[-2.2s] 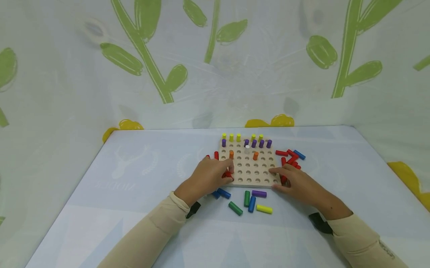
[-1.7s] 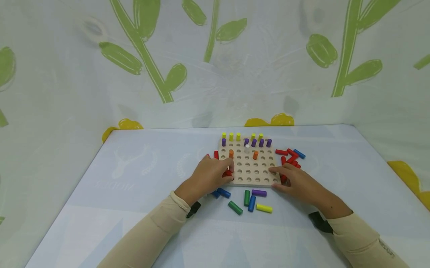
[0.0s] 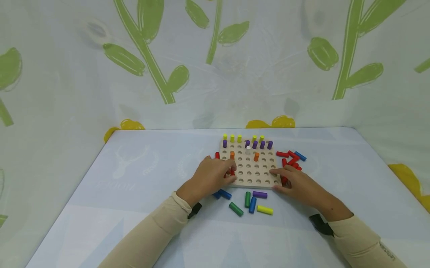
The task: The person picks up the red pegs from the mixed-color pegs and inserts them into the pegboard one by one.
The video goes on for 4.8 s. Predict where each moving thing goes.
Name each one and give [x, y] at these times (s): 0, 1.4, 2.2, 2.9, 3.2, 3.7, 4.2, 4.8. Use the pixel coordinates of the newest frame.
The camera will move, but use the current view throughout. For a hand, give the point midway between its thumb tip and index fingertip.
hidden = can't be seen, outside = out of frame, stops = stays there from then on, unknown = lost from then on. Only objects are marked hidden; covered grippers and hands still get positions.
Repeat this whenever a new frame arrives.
red peg: [217, 156] [217, 156] [217, 156] [218, 157] [218, 158] [216, 156] [219, 156] [229, 161]
left hand: [234, 177] [216, 157] [217, 159] [217, 161] [217, 161] [216, 159] [218, 156] [229, 164]

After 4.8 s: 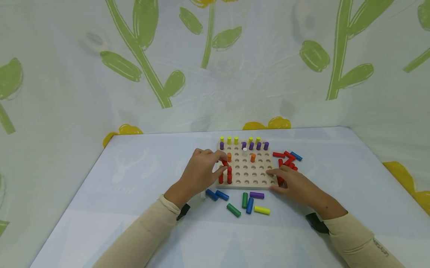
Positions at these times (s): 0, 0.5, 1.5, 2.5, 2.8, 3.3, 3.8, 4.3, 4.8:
red peg: [224, 163] [234, 163] [238, 163] [236, 168] stops
left hand: [225, 165] [235, 166] [239, 166] [237, 171] stops

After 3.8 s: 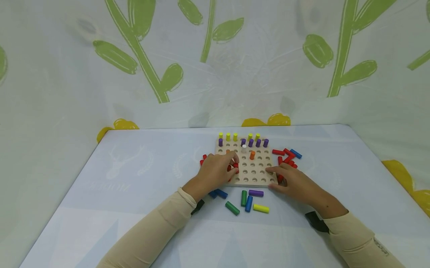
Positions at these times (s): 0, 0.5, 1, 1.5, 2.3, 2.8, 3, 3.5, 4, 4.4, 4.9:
left hand: [237, 168] [237, 168] [237, 168] [237, 168] [237, 168] [238, 169] [237, 167] [222, 162] [207, 160] [203, 163] [202, 166]

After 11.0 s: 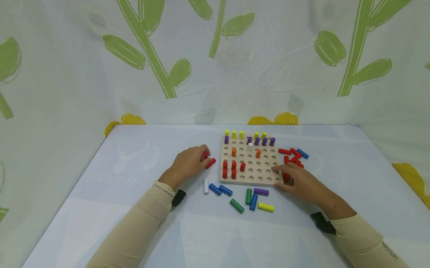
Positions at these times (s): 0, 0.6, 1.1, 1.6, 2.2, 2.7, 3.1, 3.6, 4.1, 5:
red peg: [210, 163] [210, 163] [212, 162] [211, 163] [211, 158] [217, 155] [221, 155] [228, 158] [244, 160] [240, 168]
left hand: [208, 160] [213, 160] [213, 162] [212, 166] [212, 160] [219, 157] [223, 158] [230, 162] [246, 163] [245, 171]

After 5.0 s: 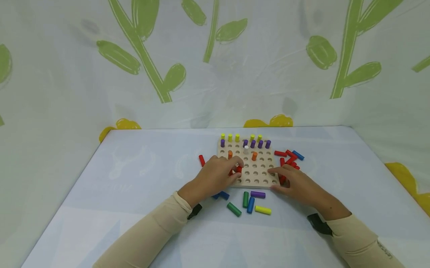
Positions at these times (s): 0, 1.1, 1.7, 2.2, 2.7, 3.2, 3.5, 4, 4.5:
red peg: [236, 170] [238, 174] [238, 175] [238, 176] stops
left hand: [241, 174] [240, 178] [240, 178] [240, 179] [240, 180] [240, 181] [240, 181] [240, 177] [229, 163]

